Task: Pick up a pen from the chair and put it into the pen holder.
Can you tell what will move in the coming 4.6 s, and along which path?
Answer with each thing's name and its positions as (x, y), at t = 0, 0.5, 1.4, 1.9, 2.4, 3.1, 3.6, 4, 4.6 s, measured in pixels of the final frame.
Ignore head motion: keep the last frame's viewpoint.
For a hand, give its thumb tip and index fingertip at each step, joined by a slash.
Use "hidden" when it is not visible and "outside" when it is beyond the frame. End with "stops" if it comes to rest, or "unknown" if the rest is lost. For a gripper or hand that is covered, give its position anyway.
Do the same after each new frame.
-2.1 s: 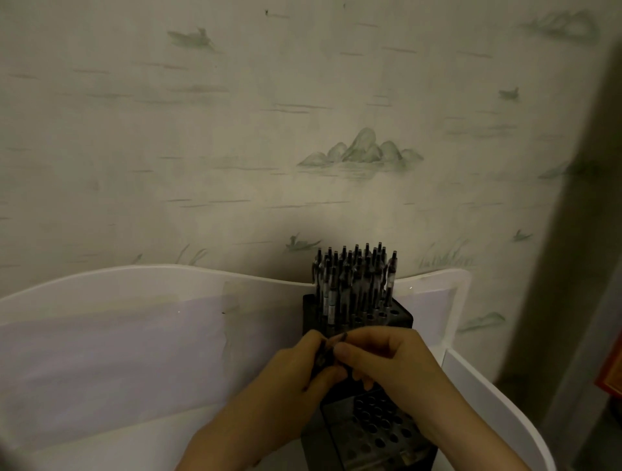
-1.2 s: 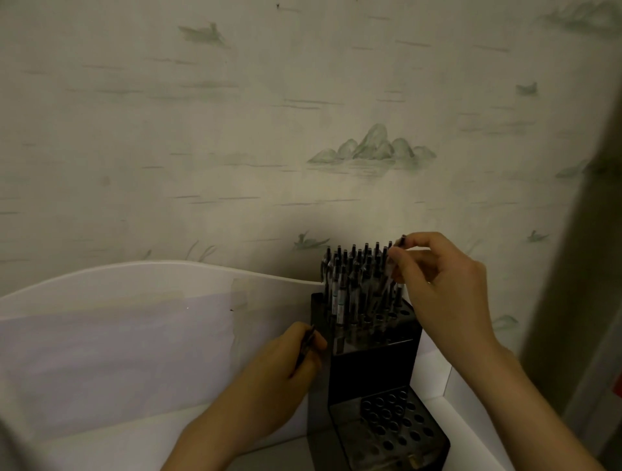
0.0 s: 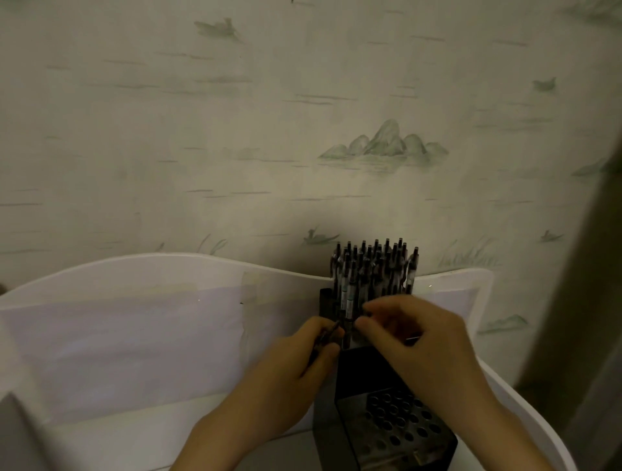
small bunch of black pens: (322, 344) (324, 363) (323, 349) (325, 350) (322, 350) (320, 350) (326, 343) hidden hidden
black gel pen: hidden (357, 335) (396, 282) (397, 283) (394, 285) (392, 287) (392, 290) hidden hidden
black gel pen: hidden hidden hidden hidden hidden hidden hidden (346, 356) (428, 263)
left hand: (337, 343)/(347, 339) (354, 352)/(362, 350) (344, 346)/(349, 348) (349, 347)/(348, 349) (344, 348)/(346, 351) (343, 347)/(344, 350) (345, 344)/(347, 342) (364, 364)/(364, 347) (345, 344)/(341, 299)
right hand: (362, 322)/(364, 305) (383, 313)/(379, 305) (399, 262)/(404, 256) (401, 262)/(406, 263) (395, 265)/(398, 264) (392, 270)/(395, 270) (396, 280)/(408, 265) (347, 357)/(348, 352) (441, 247)/(439, 241)

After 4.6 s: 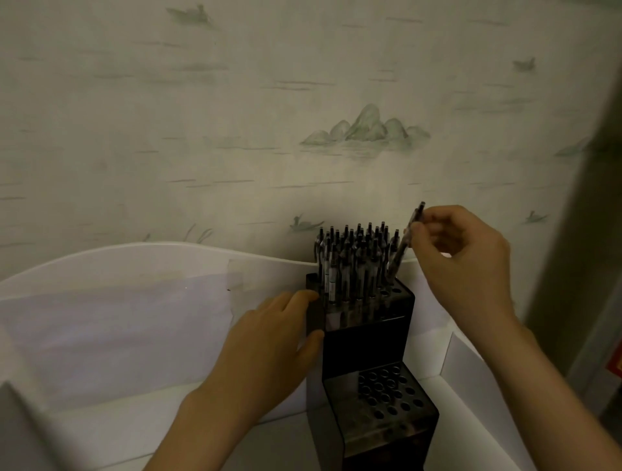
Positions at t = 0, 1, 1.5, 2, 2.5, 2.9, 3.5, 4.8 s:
black gel pen: (404, 243) (391, 264) hidden hidden hidden hidden hidden hidden
left hand: (325, 323)/(322, 281) (329, 325)/(322, 280) (251, 385)/(238, 335) outside unknown
right hand: (416, 227)/(414, 221) (392, 259)/(396, 241) (267, 391)/(268, 337) outside unknown

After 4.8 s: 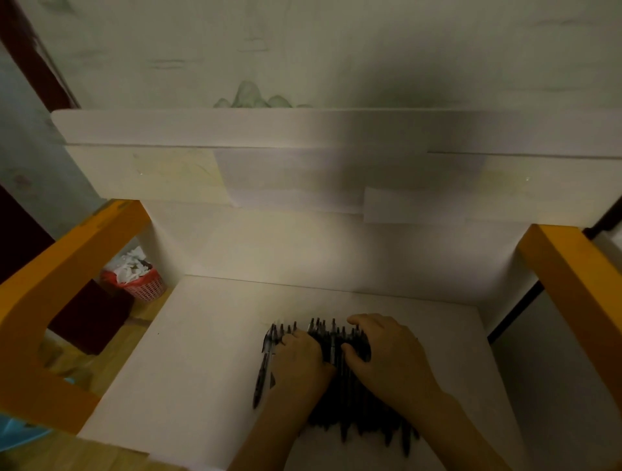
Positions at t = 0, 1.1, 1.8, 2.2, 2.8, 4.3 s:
bunch of black pens: (303, 350) (308, 325) (308, 281) (389, 270) outside outside
left hand: (331, 356)/(303, 337) (314, 337)/(303, 333) (319, 290)/(307, 286) (403, 287)/(398, 266) unknown
right hand: (344, 341)/(347, 314) (344, 328)/(350, 301) (358, 300)/(373, 263) (474, 309)/(508, 255) unknown

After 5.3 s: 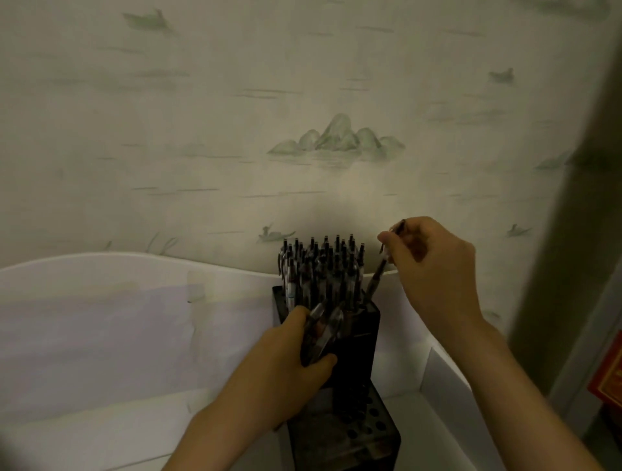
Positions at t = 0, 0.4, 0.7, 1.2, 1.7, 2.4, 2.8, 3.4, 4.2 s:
bunch of black pens: (321, 332) (314, 331) (312, 330) (294, 348) (261, 364) (242, 382) (244, 380) (261, 390) (251, 378)
black gel pen: (383, 264) (365, 278) stops
black gel pen: hidden hidden hidden (307, 346) (294, 357) (300, 370) (297, 376) stops
black gel pen: hidden hidden hidden hidden hidden hidden hidden (277, 385) (323, 364)
left hand: (338, 349)/(320, 331) (332, 347)/(321, 325) (330, 346)/(319, 326) (318, 364)/(307, 348) (293, 386)/(273, 369) (260, 391)/(245, 387) (260, 390)/(247, 388) (274, 407)/(267, 399) (270, 387)/(258, 386)
right hand: (382, 233)/(388, 235) (357, 266)/(365, 262) (359, 277)/(361, 259) (310, 352)/(308, 353) (304, 342)/(299, 345) (301, 363)/(302, 351) (292, 378)/(300, 369) (272, 398)/(279, 387) (333, 342)/(331, 329)

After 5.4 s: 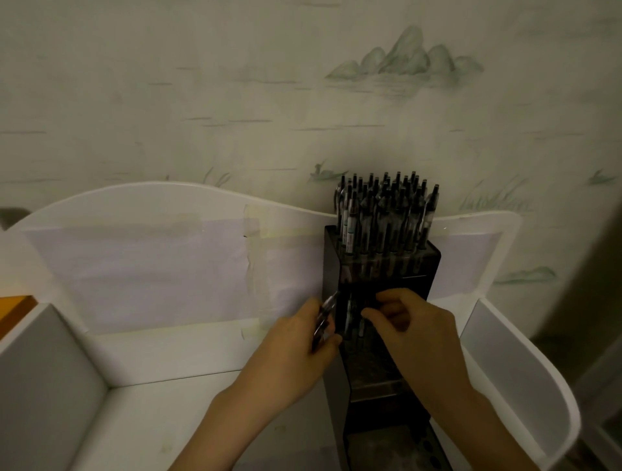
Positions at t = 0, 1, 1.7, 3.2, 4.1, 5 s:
bunch of black pens: (323, 320) (324, 331) (327, 329) (344, 329) (337, 331) hidden
black gel pen: hidden (394, 291) (376, 314) (377, 320) stops
black gel pen: hidden hidden hidden (424, 298) (392, 313) hidden
left hand: (340, 333)/(333, 331) (342, 329)/(339, 332) (345, 330)/(344, 335) (344, 341)/(359, 329) (350, 328)/(371, 299) (372, 339)/(376, 315)
right hand: (365, 309)/(372, 297) (402, 271)/(404, 259) (373, 307)/(384, 298) (435, 276)/(442, 268) (394, 299)/(396, 292) (407, 302)/(408, 301)

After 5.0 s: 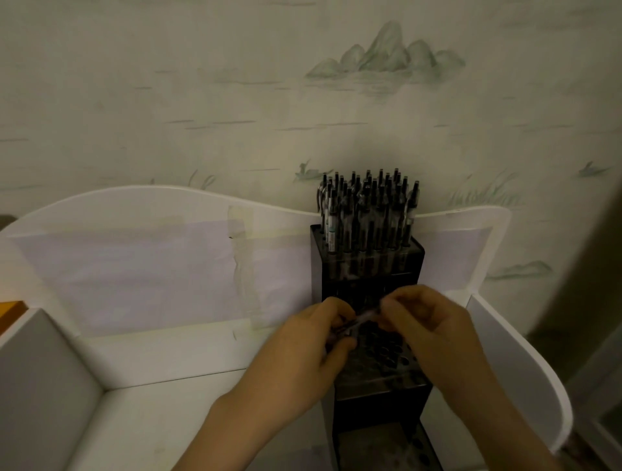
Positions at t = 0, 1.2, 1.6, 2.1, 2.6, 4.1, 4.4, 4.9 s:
black gel pen: (358, 321) (392, 314) (397, 320) hidden hidden hidden hidden hidden
left hand: (353, 337)/(357, 313) (346, 322)/(336, 290) (355, 330)/(344, 297) (293, 387)/(272, 346) outside outside outside outside
right hand: (389, 300)/(388, 298) (388, 299)/(398, 288) (396, 308)/(406, 287) (306, 401)/(297, 350) outside/(101, 447) outside outside outside

